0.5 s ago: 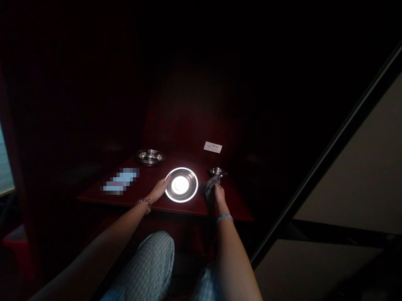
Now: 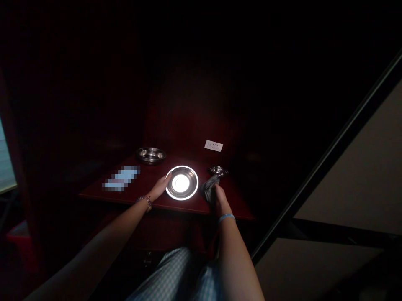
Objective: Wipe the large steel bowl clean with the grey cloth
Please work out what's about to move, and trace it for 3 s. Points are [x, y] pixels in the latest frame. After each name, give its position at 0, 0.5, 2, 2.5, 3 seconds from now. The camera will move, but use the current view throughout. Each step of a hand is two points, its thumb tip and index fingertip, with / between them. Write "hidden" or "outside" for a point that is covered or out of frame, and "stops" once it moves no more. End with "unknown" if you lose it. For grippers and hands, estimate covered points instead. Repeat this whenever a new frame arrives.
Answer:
grey cloth: [210, 186] hidden [205, 177] [205, 173] hidden

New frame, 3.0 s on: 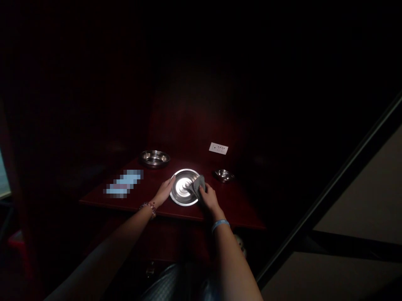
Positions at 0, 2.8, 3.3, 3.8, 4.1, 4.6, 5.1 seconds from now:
large steel bowl: [185, 187] [174, 177] [178, 182] [182, 190] [183, 192] [181, 193] [180, 194]
grey cloth: hidden [189, 197] [193, 188] [196, 179] [197, 181] [186, 183] [175, 189]
left hand: [176, 176]/[180, 177] [157, 173]/[165, 173] [165, 174]/[170, 175] [173, 176]/[176, 180] [174, 177]/[176, 182] [175, 178]/[176, 183] [173, 181]/[175, 183]

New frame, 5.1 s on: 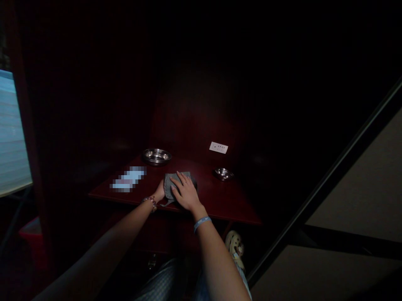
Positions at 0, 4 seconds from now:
grey cloth: [176, 185] [199, 179]
right hand: [172, 187]/[170, 178] [207, 177]/[204, 175]

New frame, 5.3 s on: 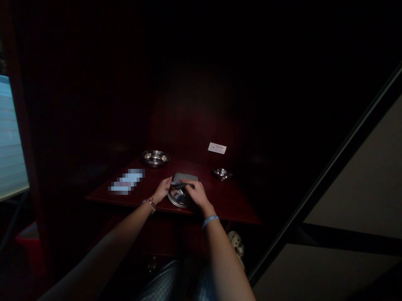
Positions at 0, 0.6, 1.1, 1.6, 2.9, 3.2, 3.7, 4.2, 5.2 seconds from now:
right hand: [186, 184]/[179, 181] [180, 182]/[174, 180] [181, 184]/[178, 175] [182, 181]/[181, 173] [186, 179]/[188, 174] [191, 181]/[192, 176] stops

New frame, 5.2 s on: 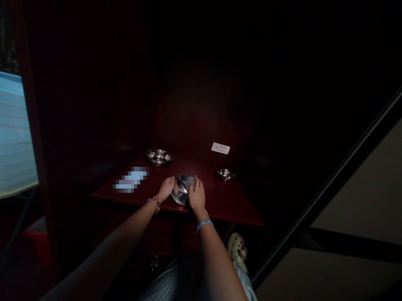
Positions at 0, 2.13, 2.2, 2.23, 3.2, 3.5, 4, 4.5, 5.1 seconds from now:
right hand: [192, 183]/[194, 176] [184, 180]/[184, 174] [187, 180]/[187, 174] [188, 180]/[188, 174] [197, 181]/[196, 178] [197, 180]/[197, 178] [198, 181]/[201, 175] [197, 182]/[198, 178] [197, 181]/[197, 179]

